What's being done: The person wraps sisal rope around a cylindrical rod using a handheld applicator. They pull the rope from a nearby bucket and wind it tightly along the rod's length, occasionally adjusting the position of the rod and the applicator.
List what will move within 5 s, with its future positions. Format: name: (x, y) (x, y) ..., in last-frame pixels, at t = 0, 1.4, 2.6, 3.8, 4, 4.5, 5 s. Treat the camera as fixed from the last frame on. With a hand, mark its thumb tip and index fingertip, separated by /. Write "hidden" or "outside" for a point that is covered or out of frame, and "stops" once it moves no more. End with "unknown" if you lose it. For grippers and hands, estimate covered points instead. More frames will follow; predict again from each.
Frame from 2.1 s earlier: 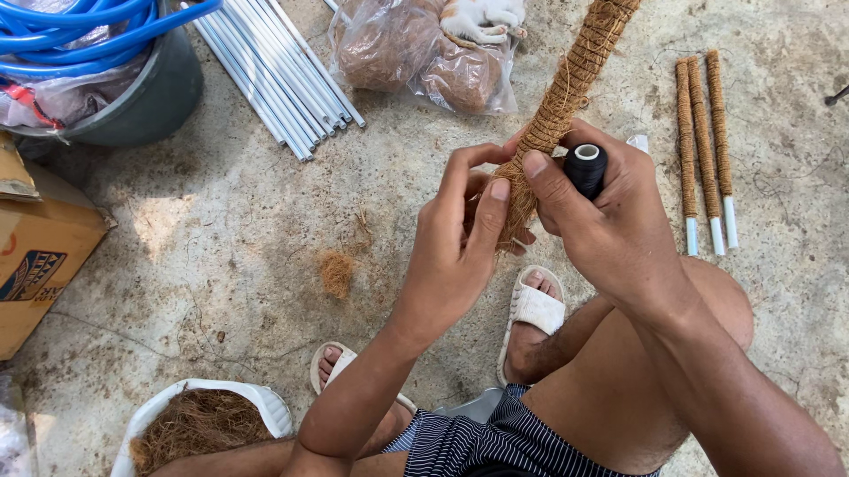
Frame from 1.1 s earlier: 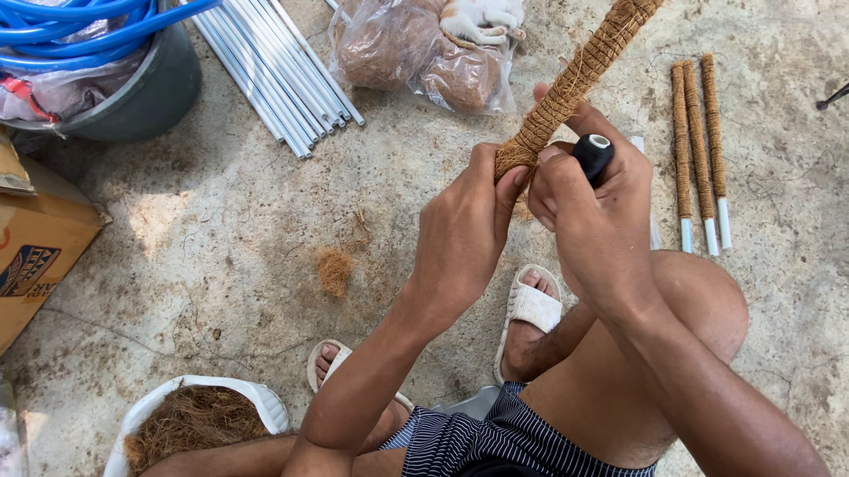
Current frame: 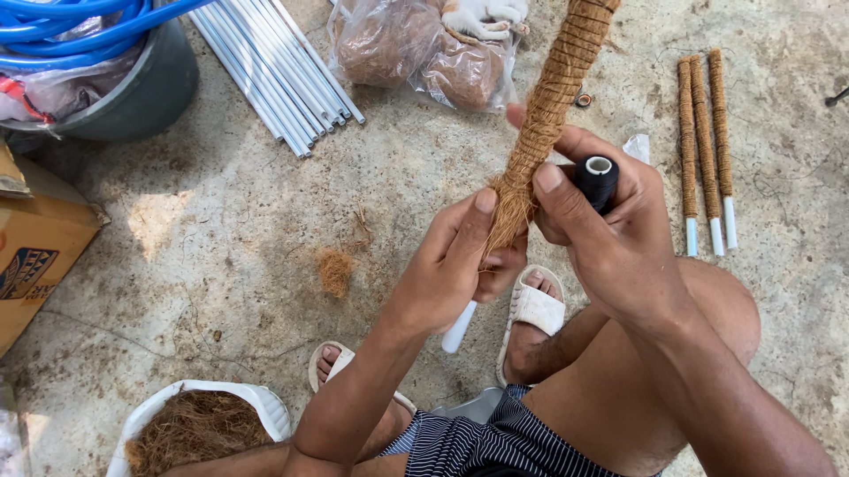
coir-wrapped white rod: (541, 133) (536, 129) (569, 164) (758, 228) (782, 236) (781, 233) (767, 243)
black thread spool: (596, 180) (585, 178) (603, 212) hidden hidden hidden hidden
slim coir fiber tuft: hidden hidden hidden (502, 184) (502, 184) (495, 181) (487, 197)
frayed coir fiber tuft: hidden hidden hidden (548, 191) (548, 191) (541, 206) (510, 222)
left hand: (484, 195)/(512, 244) (497, 195)/(529, 208) (464, 215)/(542, 277) (490, 229)/(499, 221) (523, 230)/(536, 219) (526, 222)/(526, 213) (516, 160)/(529, 157)
right hand: (537, 174)/(515, 118) (531, 159)/(505, 129) (544, 220)/(522, 208) unknown

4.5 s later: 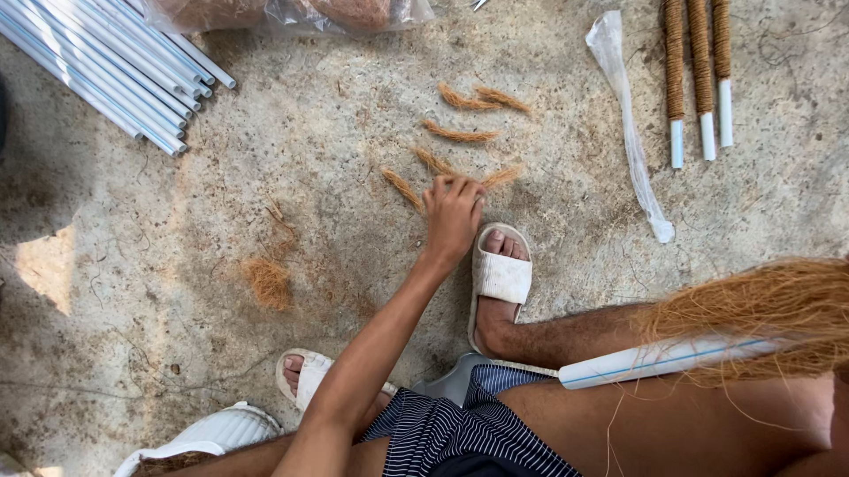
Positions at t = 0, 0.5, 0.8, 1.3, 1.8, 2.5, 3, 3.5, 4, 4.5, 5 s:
coir-wrapped white rod: (756, 325) (737, 334) (778, 306) (632, 306) (435, 309) (419, 302) (431, 288) (441, 298) (441, 289) (412, 281) (444, 256)
black thread spool: hidden hidden hidden (688, 408) (486, 381) (475, 366) (484, 360) (477, 355) (468, 356) (442, 380) (468, 339)
curved coir fiber tuft: (463, 99) (460, 99) (421, 109) (453, 383) (367, 423) (380, 381) hidden hidden hidden hidden hidden
small coir fiber tuft: (504, 99) (504, 99) (475, 95) (391, 272) stops
slim coir fiber tuft: (435, 163) (429, 188) (425, 204) stops
frayed coir fiber tuft: (497, 178) (477, 207) stops
left hand: (481, 202)/(480, 191) (460, 128)/(475, 119) (448, 123)/(447, 112) (424, 394)/(422, 360) (362, 448)/(354, 424) (388, 405)/(372, 394) (389, 402)/(413, 316) (379, 402)/(389, 331) (426, 365)/(370, 290) (404, 335)/(381, 292) (423, 314)/(385, 245)
right hand: (825, 278)/(780, 243) (814, 279)/(778, 256) (833, 280)/(790, 261) (570, 354)/(559, 304) (409, 357)/(408, 334) (393, 353)/(395, 318) (413, 346)/(444, 349) (391, 351)/(400, 308) (387, 348)/(391, 319) (371, 374)/(353, 282) (378, 328)/(394, 275)

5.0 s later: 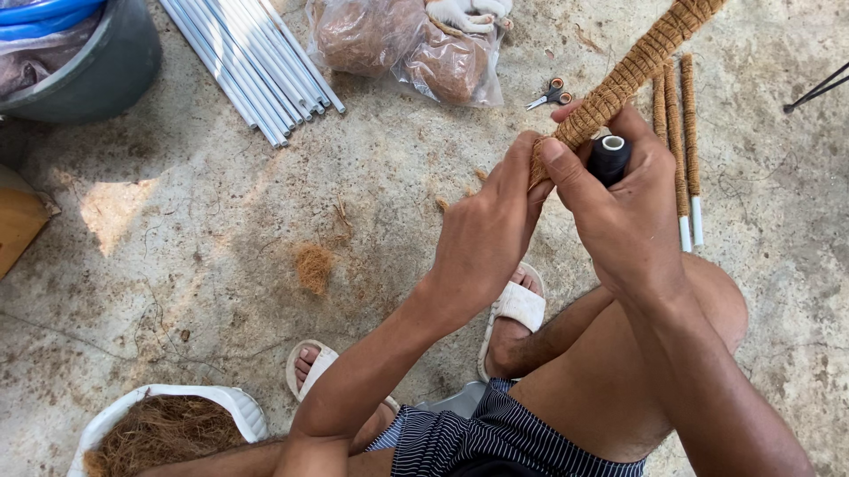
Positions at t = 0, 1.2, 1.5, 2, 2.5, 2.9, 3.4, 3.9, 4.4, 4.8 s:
coir-wrapped white rod: (594, 111) (592, 93) (560, 88) (539, 107) (562, 149) (573, 155) (507, 136) (590, 111) (583, 211) (556, 347)
black thread spool: (609, 158) (606, 140) (600, 142) (601, 153) (606, 182) (600, 205) (542, 177) (459, 168) (442, 163) (421, 232)
left hand: (545, 180)/(526, 130) (545, 153)/(527, 110) (523, 144)/(510, 101) (501, 168)/(510, 166) (491, 216)/(548, 239) (486, 235)/(544, 272) (478, 227)/(508, 254) (448, 210)/(487, 241) (453, 241)/(455, 253) (415, 311)/(428, 302)
right hand: (547, 146)/(556, 123) (563, 120)/(554, 92) (557, 120)/(561, 68) (551, 141)/(534, 90) (577, 200)/(511, 154) (570, 231)/(524, 216) (521, 201)/(478, 188) (447, 205)/(433, 210) (433, 208)/(453, 204) (408, 283)/(435, 274)

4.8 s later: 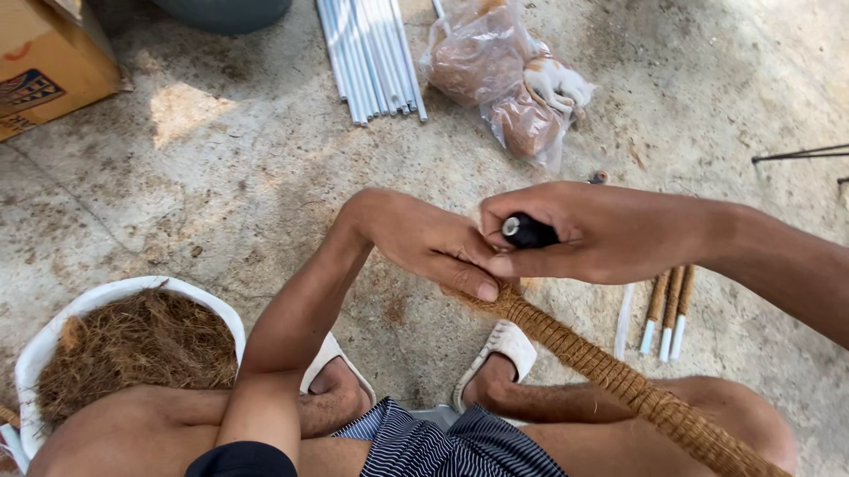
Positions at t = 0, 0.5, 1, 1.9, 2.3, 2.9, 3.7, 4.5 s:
coir-wrapped white rod: (610, 375) (637, 312) (651, 329) (647, 340) (649, 349) (658, 360) (661, 362) (673, 321)
black thread spool: (528, 231) (525, 194) (535, 229) (553, 250) (550, 274) (554, 279) (560, 284) (576, 283)
left hand: (491, 297)/(485, 298) (509, 282)/(529, 275) (532, 305)/(567, 292) (529, 306)/(540, 300) (524, 311)/(508, 305) (536, 320)/(501, 320) (529, 320)/(520, 327) (561, 314)/(542, 325)
right hand: (502, 269)/(516, 274) (497, 232)/(513, 238) (515, 260)/(523, 256) (547, 285)/(523, 263) (547, 303)/(532, 279) (554, 296)/(545, 280) (556, 305)/(558, 293) (572, 286)/(549, 284)

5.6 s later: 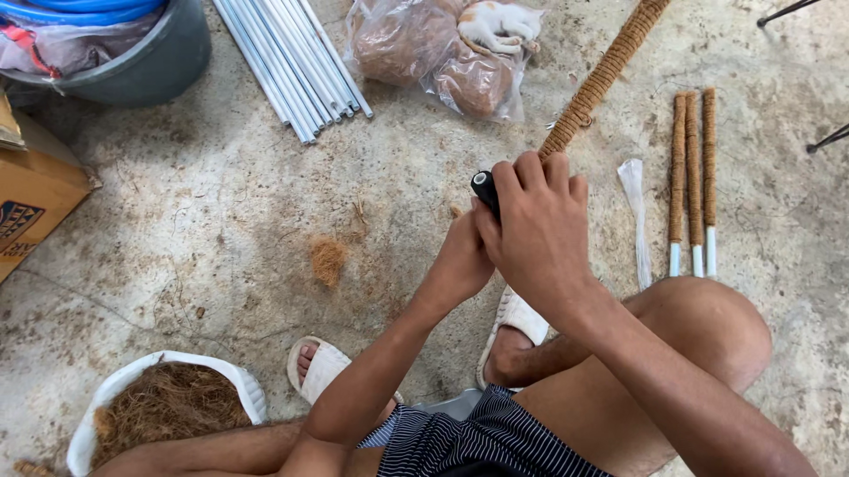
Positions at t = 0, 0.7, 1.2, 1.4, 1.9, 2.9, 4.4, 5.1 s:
coir-wrapped white rod: (573, 117) (559, 109) (528, 120) (524, 122) (531, 133) (527, 159) (625, 230) (582, 179)
black thread spool: (487, 191) (531, 169) (530, 194) (541, 211) (605, 218) (591, 222) (605, 284) (601, 259)
left hand: (507, 219)/(509, 213) (506, 192)/(497, 153) (501, 175)/(484, 141) (504, 172)/(491, 136) (506, 193)/(524, 208) (477, 223)/(526, 251) (498, 283)/(535, 302) (478, 232)/(536, 284)
right hand: (476, 204)/(504, 177) (512, 159)/(524, 158) (510, 165)/(511, 188) (516, 178)/(519, 205) (551, 193)/(557, 220) (530, 234)/(512, 208) (563, 299)/(544, 278) (542, 264)/(542, 272)

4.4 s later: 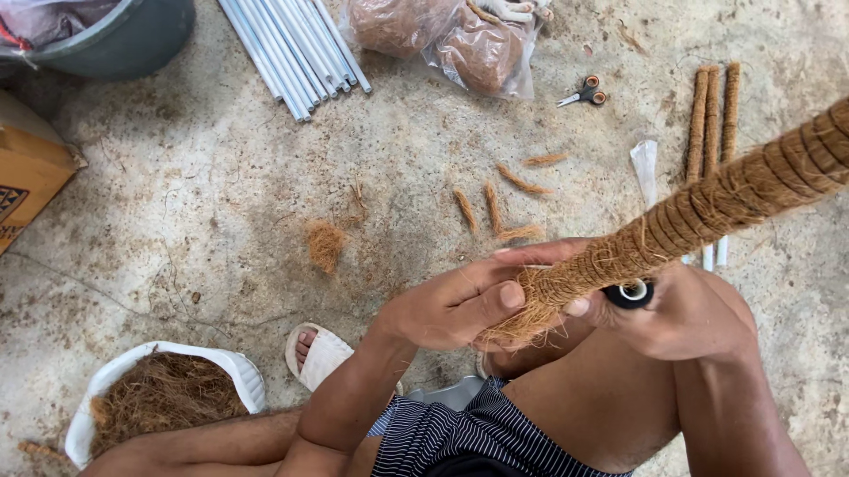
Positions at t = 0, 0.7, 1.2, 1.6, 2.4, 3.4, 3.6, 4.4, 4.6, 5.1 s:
coir-wrapped white rod: (657, 236) (612, 178) (600, 164) (571, 135) (547, 134) (574, 152) (565, 147) (558, 151) (570, 158) (587, 134)
black thread spool: (629, 291) (627, 269) (626, 246) (591, 224) (602, 214) (599, 232) (590, 225) (592, 236) (607, 230) (610, 199)
left hand: (511, 290)/(550, 307) (492, 234)/(552, 290) (449, 218)/(523, 199) (529, 210)/(511, 162) (507, 203)/(535, 197) (488, 213)/(541, 223) (495, 212)/(534, 227) (485, 216)/(511, 268) (489, 198)/(536, 262) (548, 222)/(510, 146)
right hand: (581, 305)/(561, 282) (560, 271)/(560, 278) (561, 239)/(544, 230) (538, 201)/(530, 215) (549, 194)/(541, 159) (541, 230)/(535, 231) (536, 222)/(532, 225) (533, 243)/(537, 256) (541, 225)/(551, 248) (560, 175)/(570, 214)

